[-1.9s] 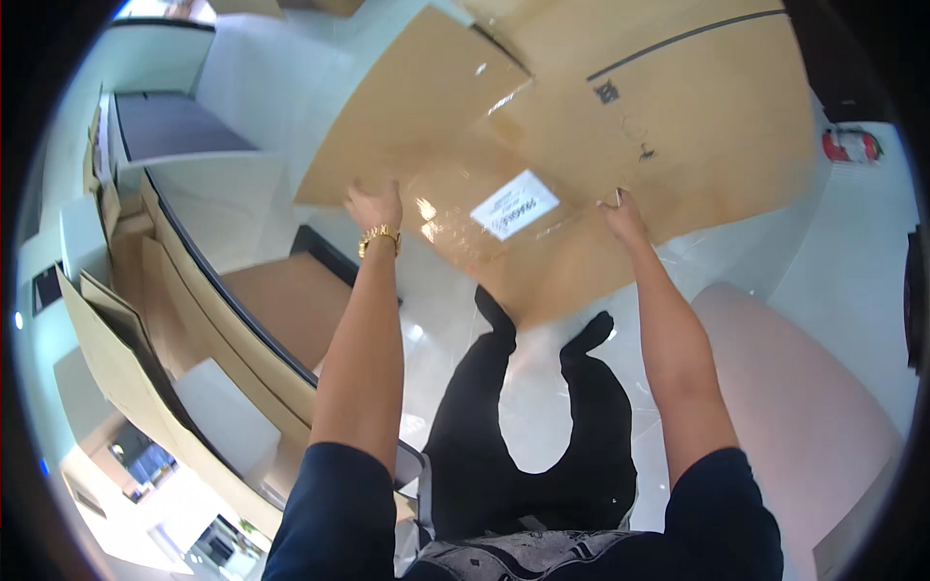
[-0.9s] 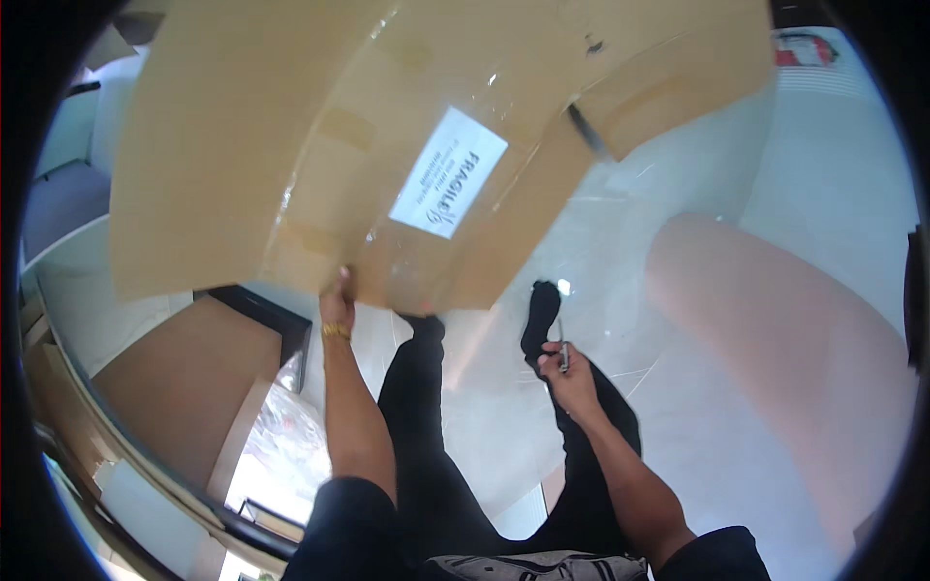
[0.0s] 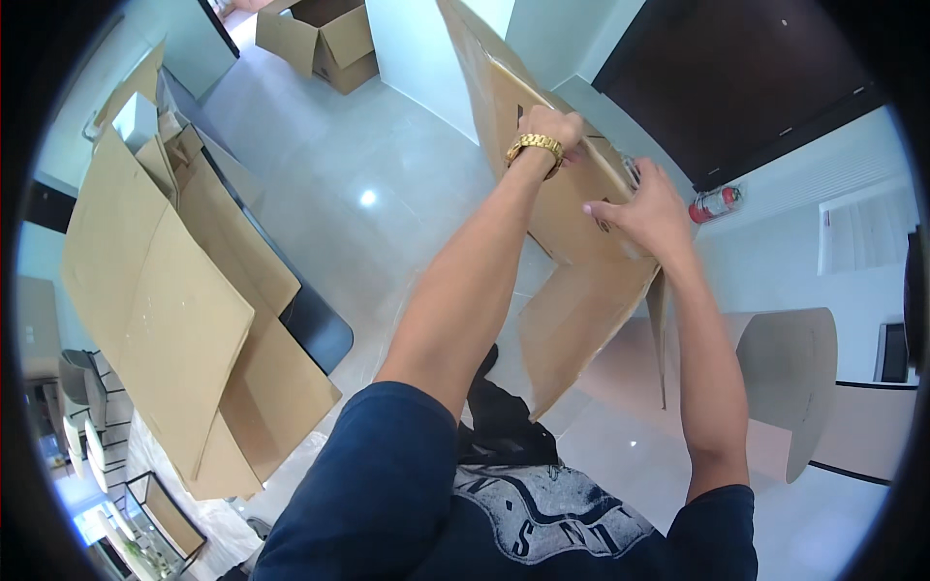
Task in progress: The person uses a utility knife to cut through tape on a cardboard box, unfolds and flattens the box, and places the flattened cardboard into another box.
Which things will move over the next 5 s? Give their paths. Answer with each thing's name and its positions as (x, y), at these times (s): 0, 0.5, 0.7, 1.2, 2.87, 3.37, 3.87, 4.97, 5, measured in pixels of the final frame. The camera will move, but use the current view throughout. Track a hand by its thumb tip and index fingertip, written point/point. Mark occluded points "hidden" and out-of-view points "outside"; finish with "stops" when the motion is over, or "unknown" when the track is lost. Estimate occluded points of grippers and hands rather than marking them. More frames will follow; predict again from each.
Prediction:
large flattened cardboard box: (574, 218) (633, 207) (669, 212) (661, 163) (595, 86) (640, 75) (680, 69) (673, 130) (685, 128)
utility knife: (632, 170) (714, 142) (781, 94) hidden (678, 17) hidden hidden (752, 117) (759, 112)
left hand: (568, 118)/(567, 139) (532, 162)/(519, 176) (651, 368)/(636, 289) (644, 261)/(592, 188) (512, 15)/outside unknown
right hand: (604, 198)/(638, 167) (707, 178)/(724, 159) (770, 135)/(780, 120) unknown

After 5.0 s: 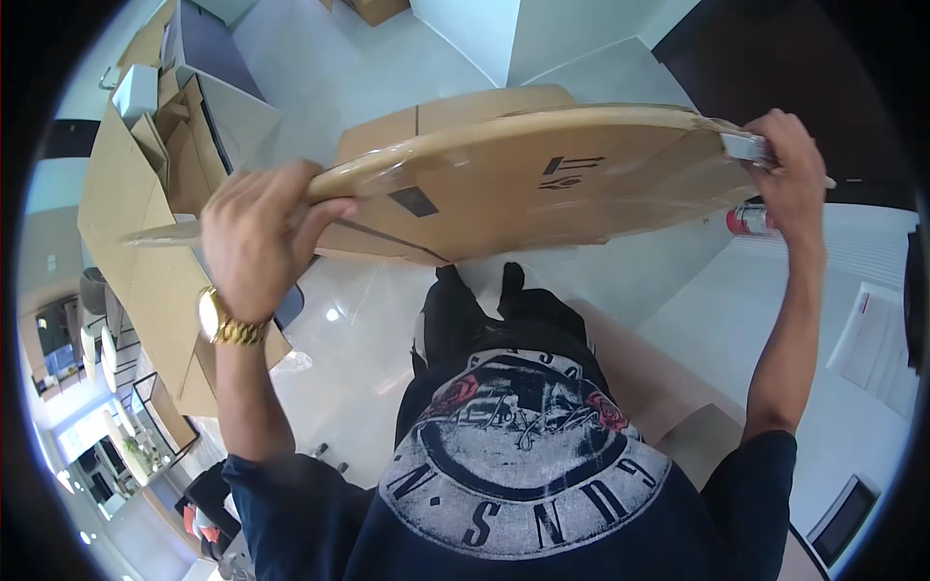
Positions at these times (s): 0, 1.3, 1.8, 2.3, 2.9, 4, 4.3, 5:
large flattened cardboard box: (501, 177) (494, 181) (484, 191) (472, 205) (469, 211) (424, 229) (426, 232) (426, 242)
utility knife: (745, 147) (572, 234) (556, 277) (557, 253) (564, 276) (479, 228) (499, 223) (499, 220)
left hand: (346, 207)/(314, 182) (467, 158)/(454, 132) (438, 239)/(420, 216) (422, 234)/(386, 218) (373, 195)/(378, 198) (426, 299)/(403, 280) (481, 298)/(466, 264) (487, 285)/(467, 258)
right hand: (746, 153)/(758, 137) (562, 240)/(579, 222) (544, 280)/(555, 265) (537, 248)/(569, 251) (556, 261)/(558, 274) (473, 235)/(494, 217) (484, 228)/(501, 213) (479, 228)/(497, 222)

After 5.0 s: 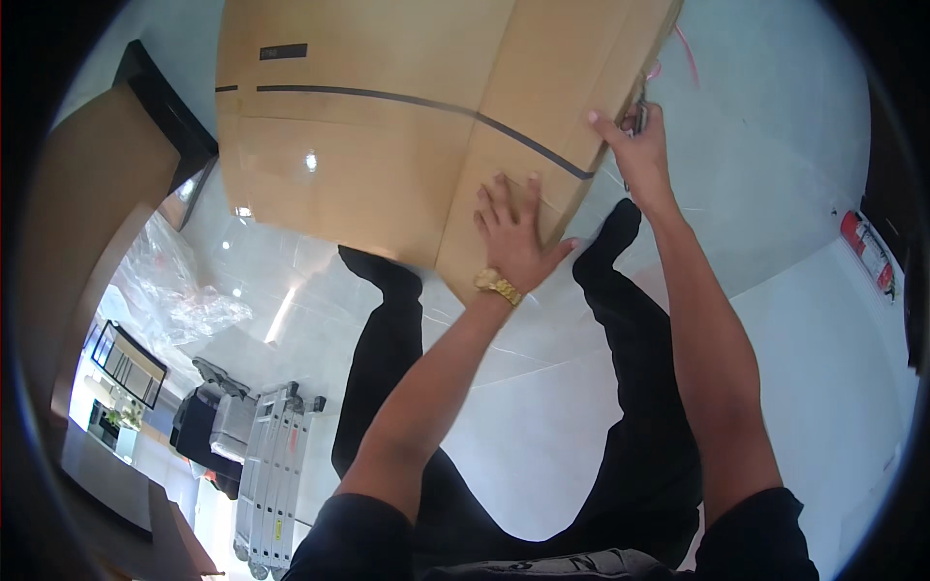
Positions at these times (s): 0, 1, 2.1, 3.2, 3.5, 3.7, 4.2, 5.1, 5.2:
large flattened cardboard box: (429, 123) (436, 101) (432, 108) (388, 38) (382, 16) (403, 30) stops
utility knife: (641, 110) (577, 94) (566, 56) (650, 245) (669, 278) (701, 311) (762, 364) (882, 227) (892, 213)
left hand: (571, 244)/(536, 176) (519, 216)/(489, 139) (490, 169)/(421, 110) (479, 110)/(423, 52) (450, 84)/(413, 53) (498, 80)/(463, 64) (374, 151)/(366, 158) (299, 157)/(333, 184) (283, 151)/(315, 173)
right hand: (588, 116)/(625, 108) (533, 120)/(566, 110) (556, 84)/(575, 57) (634, 254)/(642, 248) (658, 280)/(662, 273) (689, 305)/(691, 300) (752, 362)/(752, 361) (877, 243)/(872, 239) (888, 226)/(883, 226)

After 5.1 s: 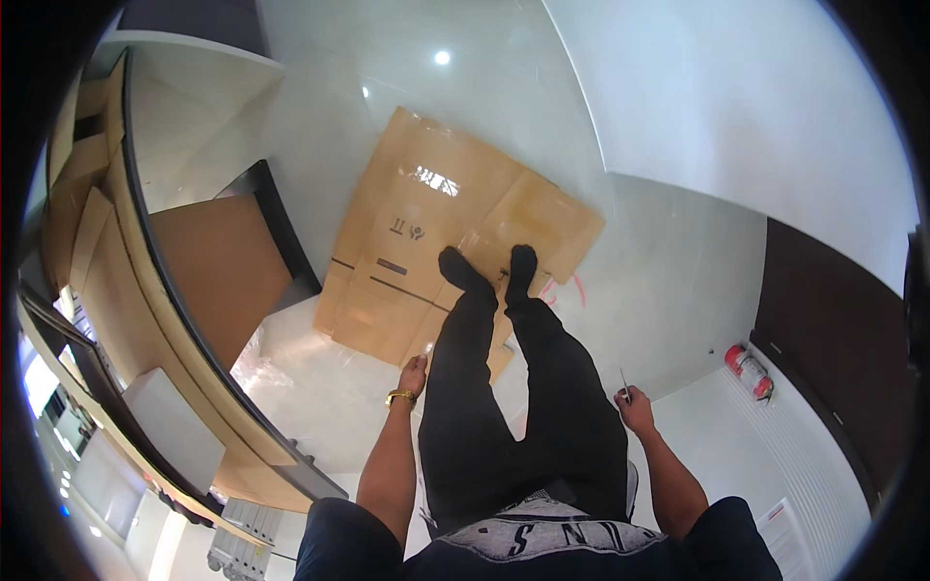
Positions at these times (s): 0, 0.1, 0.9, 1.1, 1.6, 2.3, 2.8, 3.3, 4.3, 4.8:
large flattened cardboard box: (443, 240) (443, 240) (443, 240) (443, 240) (443, 240) (455, 246) (480, 254) (474, 245) (424, 213) (416, 27)
utility knife: (626, 389) (627, 385) (663, 265) (672, 217) (487, 313) (593, 359) (563, 363) (571, 360) (552, 405) (494, 389)
left hand: (423, 351)/(424, 356) (420, 349)/(419, 351) (441, 372)/(452, 379) (430, 354)/(430, 352) (502, 325)/(522, 305) (585, 359)/(599, 350) (575, 363)/(587, 354) (582, 363)/(593, 352) (543, 410)/(550, 402) (486, 388)/(500, 385)
right hand: (616, 396)/(621, 394) (617, 391)/(623, 390) (662, 273)/(667, 271) (662, 232)/(663, 208) (515, 342)/(495, 306) (557, 200)/(549, 161) (505, 169)/(504, 157) (507, 169)/(507, 156) (500, 212)/(492, 192) outside

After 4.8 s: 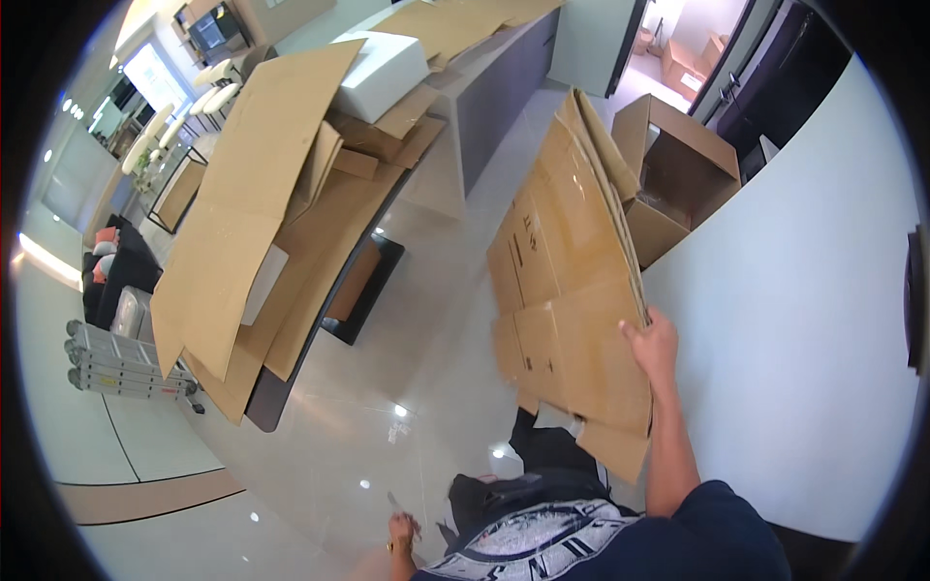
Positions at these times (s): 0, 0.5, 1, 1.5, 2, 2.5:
large flattened cardboard box: (574, 290) (588, 226) (587, 210) (602, 131) (628, 84) (643, 76)
utility knife: (403, 514) (402, 331) (487, 170) (556, 93) (597, 40) (603, 39)
left hand: (399, 508)/(409, 516) (403, 337)/(407, 352) (483, 170)/(479, 184) (554, 93)/(552, 104) (603, 39)/(600, 47) (609, 41)/(605, 45)
right hand: (626, 325)/(640, 320) (614, 240)/(632, 229) (622, 248)/(642, 238) (632, 126)/(645, 129) (630, 64)/(642, 67) (657, 50)/(666, 56)

